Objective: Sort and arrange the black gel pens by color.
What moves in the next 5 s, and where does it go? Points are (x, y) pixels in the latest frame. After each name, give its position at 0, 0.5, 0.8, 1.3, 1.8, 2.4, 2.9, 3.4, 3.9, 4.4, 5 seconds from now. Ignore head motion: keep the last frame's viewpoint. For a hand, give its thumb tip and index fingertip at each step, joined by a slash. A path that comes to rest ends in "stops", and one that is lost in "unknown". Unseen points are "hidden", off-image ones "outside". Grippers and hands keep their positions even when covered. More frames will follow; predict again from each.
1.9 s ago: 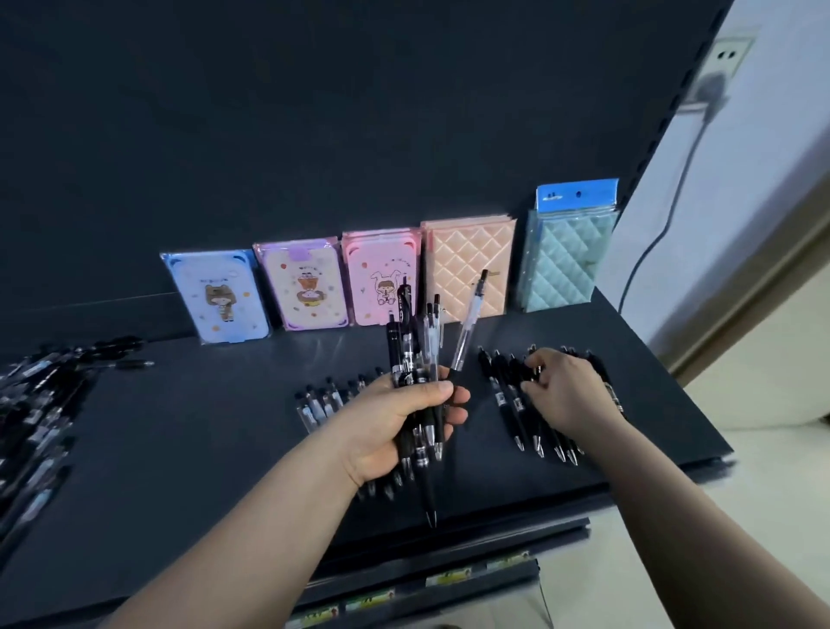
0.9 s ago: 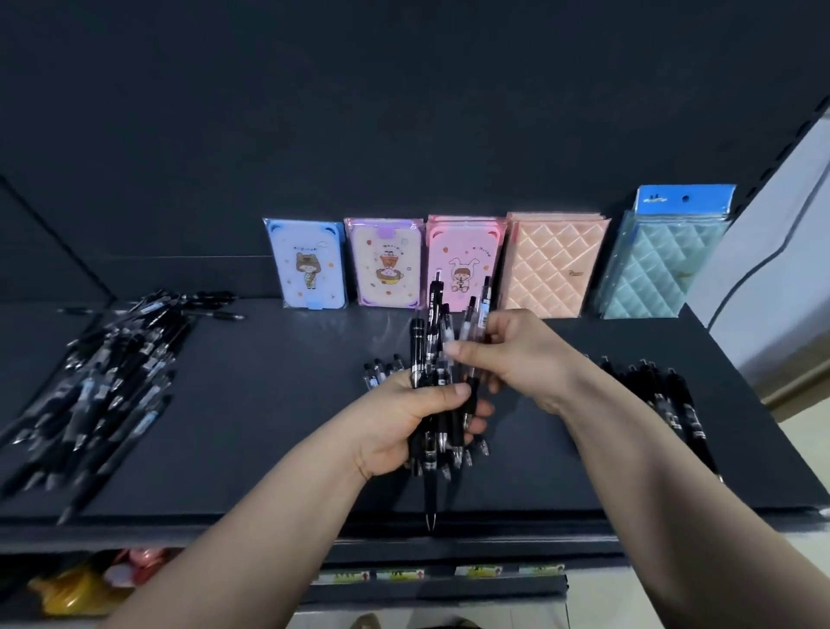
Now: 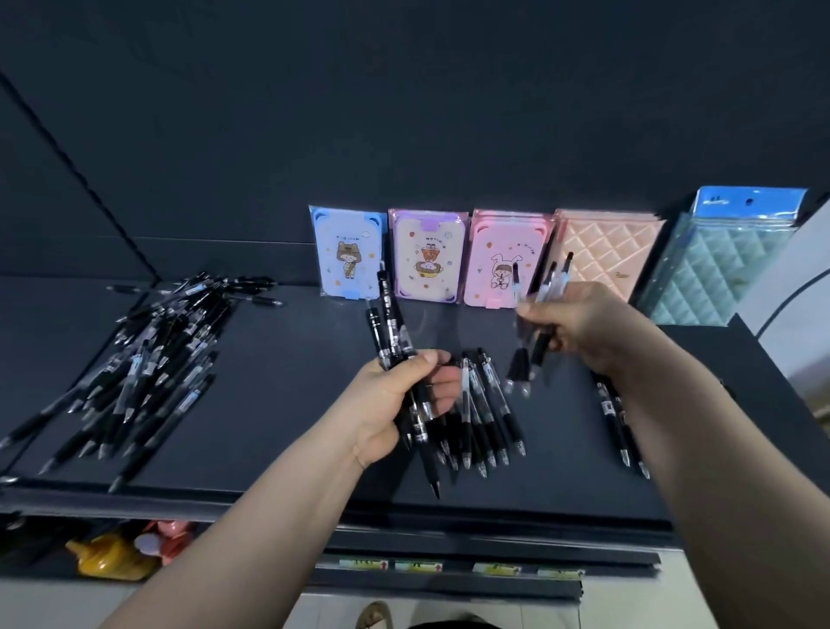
bunch of mixed gel pens: (405, 374) (392, 374) (396, 375) (442, 404) (538, 393) (598, 417) hidden hidden hidden hidden hidden
few clear gel pens: (538, 324) (507, 395) (493, 396) hidden hidden hidden hidden hidden hidden hidden hidden
pair of black gel pens: hidden hidden hidden (481, 350) (645, 382) (715, 433) hidden hidden hidden hidden hidden
pile of black gel pens: (629, 415) (629, 415) (629, 415) (629, 415) (629, 415) (763, 427) (769, 433) (741, 429) hidden hidden hidden
jumbled heap of gel pens: (156, 366) (156, 366) (156, 366) (156, 366) (156, 366) (156, 366) (156, 366) (156, 366) (156, 366) (123, 362) (140, 355)
left hand: (438, 354)/(453, 359) (424, 361)/(433, 358) (426, 374)/(439, 355) (485, 389)/(506, 392) (551, 362)/(575, 364) (605, 404)/(596, 377) (642, 483)/(614, 382) (622, 408)/(602, 337) (218, 340)/(201, 295) (137, 374)/(123, 334) (99, 365)/(105, 347)
right hand: (514, 308)/(518, 313) (501, 396)/(511, 381) (489, 391)/(494, 387) (468, 338)/(468, 343) (629, 357)/(636, 370) (687, 405)/(713, 372) (674, 430)/(719, 389) (637, 394)/(664, 344) (279, 345)/(305, 297) (157, 390)/(202, 345) (179, 380)/(193, 320)

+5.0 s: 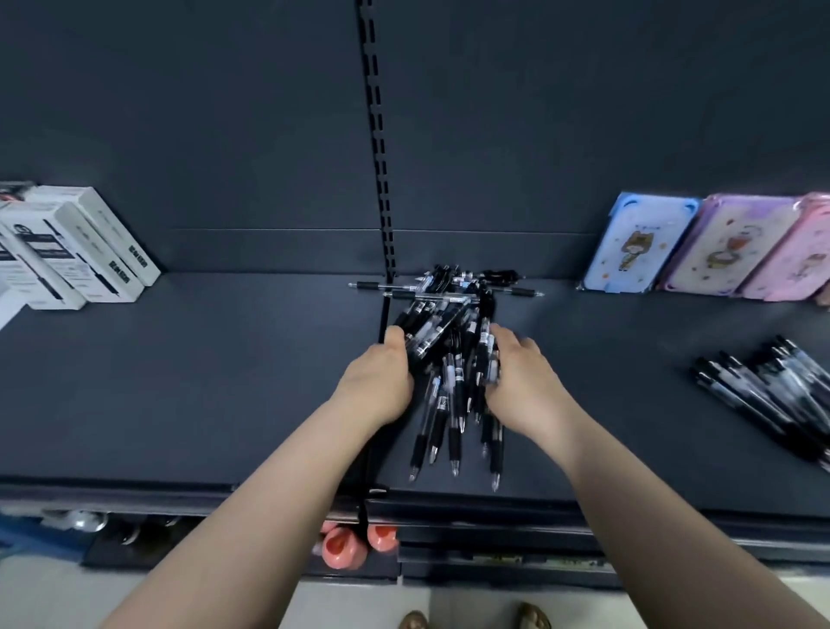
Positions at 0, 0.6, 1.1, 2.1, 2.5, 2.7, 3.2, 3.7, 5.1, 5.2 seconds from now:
bunch of mixed gel pens: hidden (380, 335) (469, 343) outside (784, 353) (785, 371) (808, 363) outside outside outside
small bunch of gel pens: hidden (501, 365) (568, 320) outside outside outside outside outside hidden hidden
left hand: (399, 367)/(397, 347) (391, 350)/(391, 346) (514, 338)/(515, 343) outside (818, 339)/(818, 337) (819, 352)/(814, 352) outside outside outside outside
right hand: (498, 382)/(492, 318) (493, 345)/(487, 323) (521, 286)/(546, 304) outside outside outside outside outside outside outside

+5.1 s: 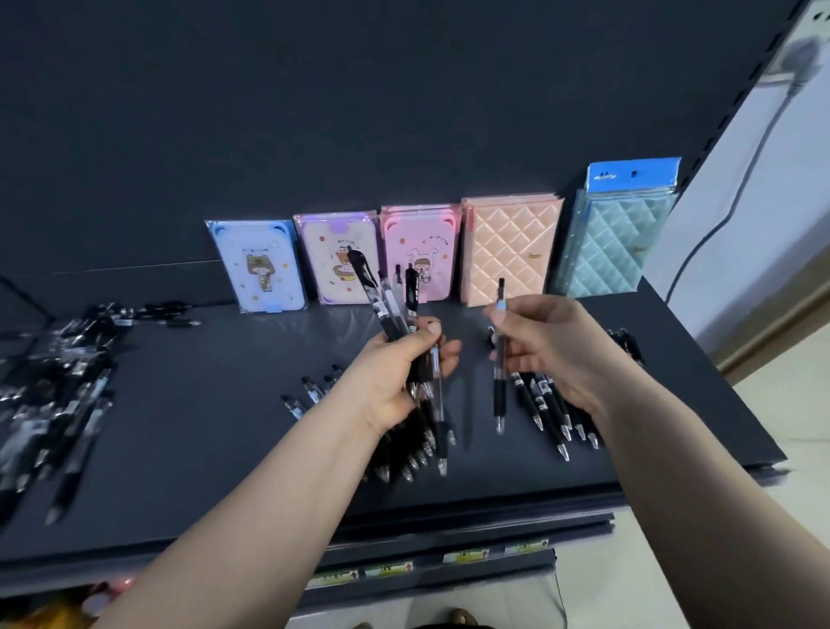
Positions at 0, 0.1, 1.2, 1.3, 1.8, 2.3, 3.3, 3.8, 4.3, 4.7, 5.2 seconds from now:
pile of clear gel pens: (376, 421) (376, 421) (376, 421) (376, 421) (376, 421) (376, 421) (376, 421) (376, 421) (376, 421) (372, 411) (354, 405)
bunch of mixed gel pens: (409, 344) (393, 335) (318, 349) (306, 348) (296, 383) (298, 381) (440, 355) (344, 352) (288, 392) (327, 365) (441, 347)
clear gel pen: (501, 357) (463, 377) (384, 401) (423, 376) (425, 391) hidden hidden hidden hidden hidden hidden
few clear gel pens: hidden hidden hidden hidden hidden hidden (467, 349) (447, 356) (430, 386) hidden hidden
left hand: (442, 327)/(442, 326) (424, 310)/(424, 309) (358, 339)/(353, 327) (344, 335)/(347, 324) (321, 371)/(340, 367) (325, 371)/(346, 366) (459, 359)/(474, 367) (365, 358)/(373, 360) (285, 406)/(288, 414) (323, 372)/(324, 373) (440, 372)/(426, 364)
right hand: (490, 310)/(485, 322) (452, 344)/(455, 348) (371, 370)/(381, 355) (401, 349)/(412, 338) (403, 397)/(425, 382) (375, 341)/(372, 348) (493, 322)/(486, 346) (436, 326)/(448, 341) (416, 381)/(438, 366) (394, 384)/(426, 392) (439, 336)/(435, 342)

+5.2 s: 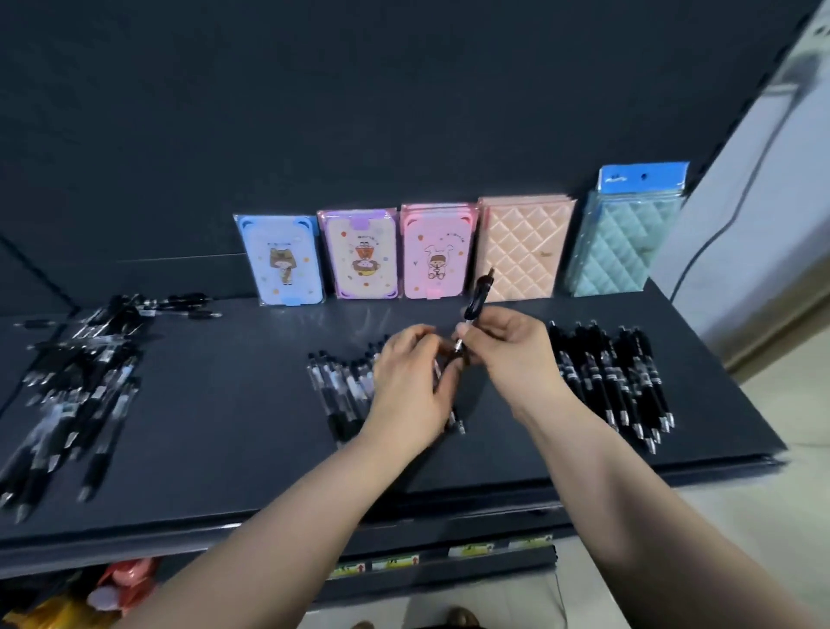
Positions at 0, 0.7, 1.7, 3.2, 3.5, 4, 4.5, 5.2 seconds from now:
bunch of mixed gel pens: (462, 337) (537, 373) hidden hidden hidden hidden hidden hidden
bunch of mixed gel pens: hidden hidden outside outside (10, 405) (161, 364) (358, 343) (494, 366)
bunch of mostly black gel pens: hidden hidden hidden (132, 399) (127, 392) (231, 388) (428, 368) (580, 352)
left hand: (461, 360)/(446, 354) (461, 357)/(443, 308) outside (1, 377)/(11, 378) (30, 374)/(38, 369) (169, 332)/(188, 329) (373, 310)/(390, 310) (516, 333)/(515, 337)
right hand: (460, 327)/(457, 332) (533, 333)/(550, 299) (38, 449)/(82, 384) (117, 386)/(129, 379) (99, 376)/(105, 377) (194, 382)/(199, 388) (390, 368)/(399, 373) (545, 318)/(532, 324)

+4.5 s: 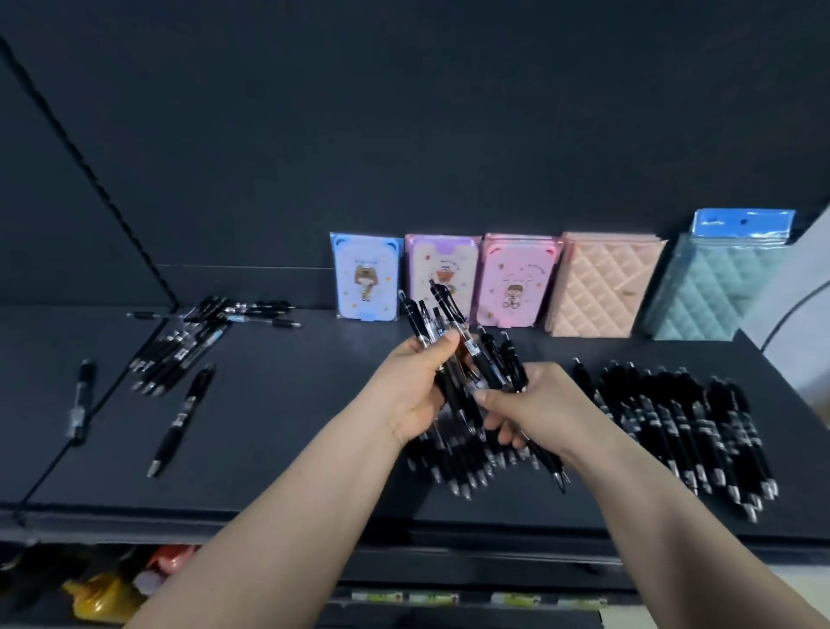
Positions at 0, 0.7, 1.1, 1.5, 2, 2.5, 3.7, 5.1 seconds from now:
bunch of mixed gel pens: (444, 363) (579, 403) (618, 410) (548, 418) (460, 416) (423, 403) (607, 396) (426, 398)
bunch of mostly black gel pens: (512, 396) (681, 398) (714, 394) (597, 362) (526, 348) (561, 387) (747, 384) hidden
left hand: (462, 333)/(476, 334) (606, 370)/(600, 375) (637, 379)/(644, 389) (583, 394)/(587, 393) (495, 398)/(495, 391) (445, 375)/(454, 376) (642, 376)/(644, 366) (425, 370)/(446, 362)
right hand: (473, 392)/(482, 398) (642, 358)/(627, 363) (676, 344)/(665, 357) (571, 328)/(557, 333) (487, 342)/(490, 342) (525, 390)/(536, 389) (708, 364)/(715, 372) (482, 360)/(492, 362)

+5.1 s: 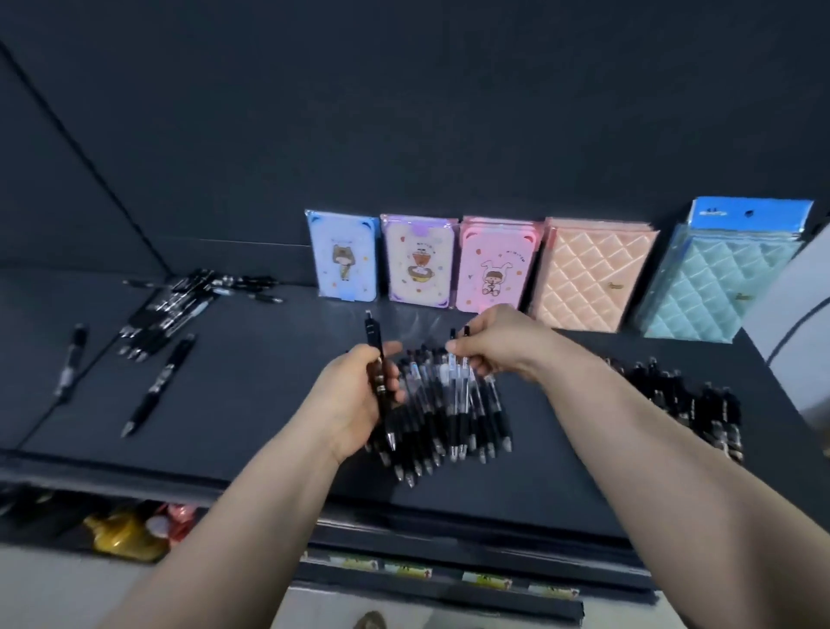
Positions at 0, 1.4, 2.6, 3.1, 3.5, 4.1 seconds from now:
bunch of mixed gel pens: hidden hidden (104, 334) (174, 318) (123, 309) (105, 326)
black gel pen: (160, 384) (160, 384) (191, 348) (213, 339) (187, 330) (183, 329)
left hand: (382, 354)/(405, 347) (523, 361)/(521, 319) (84, 337)/(106, 300) (175, 323)/(168, 306) (128, 314)/(129, 314) (129, 321)/(132, 319)
right hand: (446, 348)/(458, 350) (623, 349)/(640, 321) (189, 355)/(199, 350) (208, 335)/(228, 330) (164, 322)/(210, 306) (166, 327)/(184, 321)

